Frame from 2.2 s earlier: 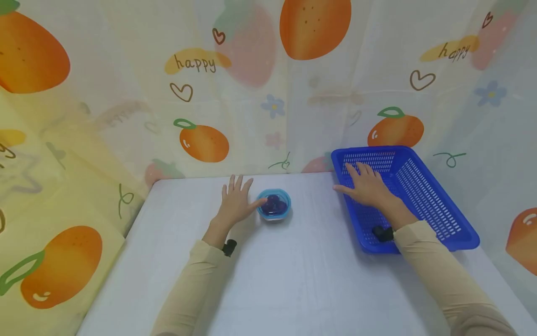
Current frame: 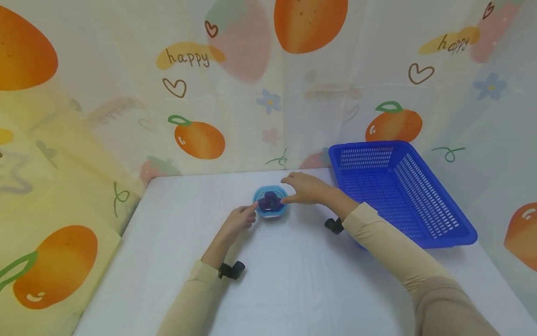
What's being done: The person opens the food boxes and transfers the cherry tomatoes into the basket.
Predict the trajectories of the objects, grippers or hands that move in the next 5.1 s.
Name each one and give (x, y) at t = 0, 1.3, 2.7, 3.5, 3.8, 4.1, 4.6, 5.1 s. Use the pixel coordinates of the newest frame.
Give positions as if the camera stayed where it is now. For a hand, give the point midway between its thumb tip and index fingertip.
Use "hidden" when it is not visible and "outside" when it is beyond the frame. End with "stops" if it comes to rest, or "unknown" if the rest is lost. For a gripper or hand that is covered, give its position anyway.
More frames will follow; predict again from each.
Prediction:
left hand: (250, 205) (261, 217) stops
right hand: (277, 192) (272, 216) stops

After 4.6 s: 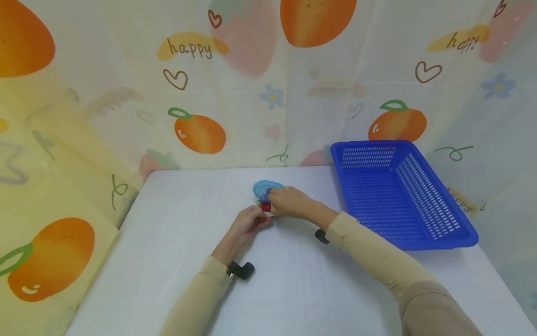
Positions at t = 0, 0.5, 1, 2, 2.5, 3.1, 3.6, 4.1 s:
blue plastic lid: (269, 192) (267, 188) (269, 188) (283, 174) (299, 170) (305, 175) (303, 180) (299, 184)

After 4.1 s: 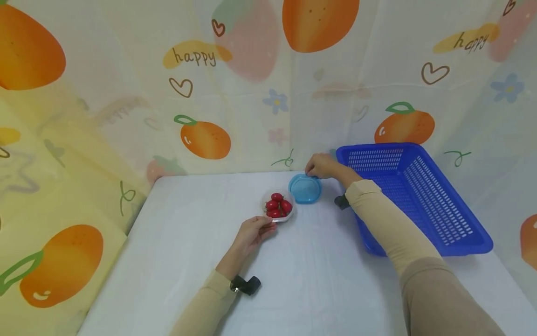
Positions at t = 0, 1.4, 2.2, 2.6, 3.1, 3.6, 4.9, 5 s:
right hand: (302, 173) (306, 179) (302, 174) (295, 164) (281, 171) (266, 187) (263, 206) (264, 206)

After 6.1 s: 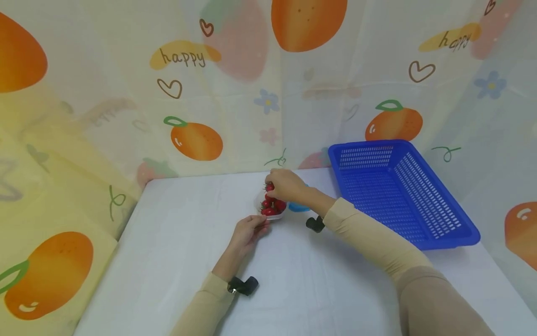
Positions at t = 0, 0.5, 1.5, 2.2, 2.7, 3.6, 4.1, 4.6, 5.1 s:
red cherry tomato: (269, 188) (295, 159) (346, 156) (344, 171) stops
right hand: (263, 190) (286, 163) (339, 161) (339, 176) (340, 168) (306, 149) (279, 166) (260, 185) (261, 198)

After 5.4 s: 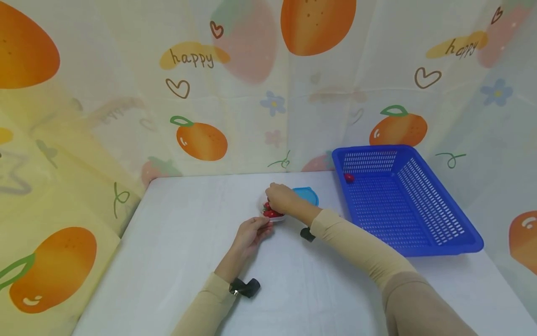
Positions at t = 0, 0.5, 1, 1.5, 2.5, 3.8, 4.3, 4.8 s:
red cherry tomato: hidden hidden hidden (275, 181) (339, 147) (362, 180) (367, 180) (367, 180)
right hand: (265, 201) (265, 202) (264, 202) (269, 185) (332, 150) (356, 183) (356, 170) (333, 154)

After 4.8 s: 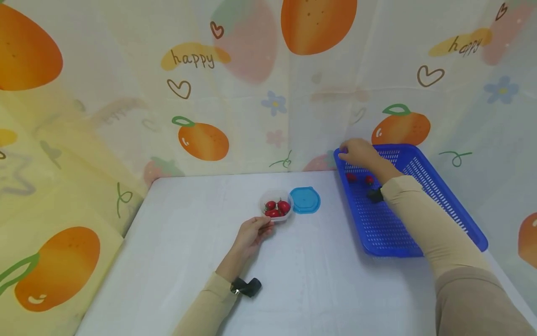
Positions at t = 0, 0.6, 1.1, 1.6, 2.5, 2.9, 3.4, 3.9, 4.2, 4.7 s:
red cherry tomato: (284, 206) (284, 206) (284, 206) (280, 207) (279, 205) (282, 199) (284, 189) (292, 177) (300, 173) (313, 170)
right hand: (335, 154) (298, 171) (277, 198) (278, 207) (275, 209) (274, 202) (275, 192) (283, 180) (290, 176) (304, 173)

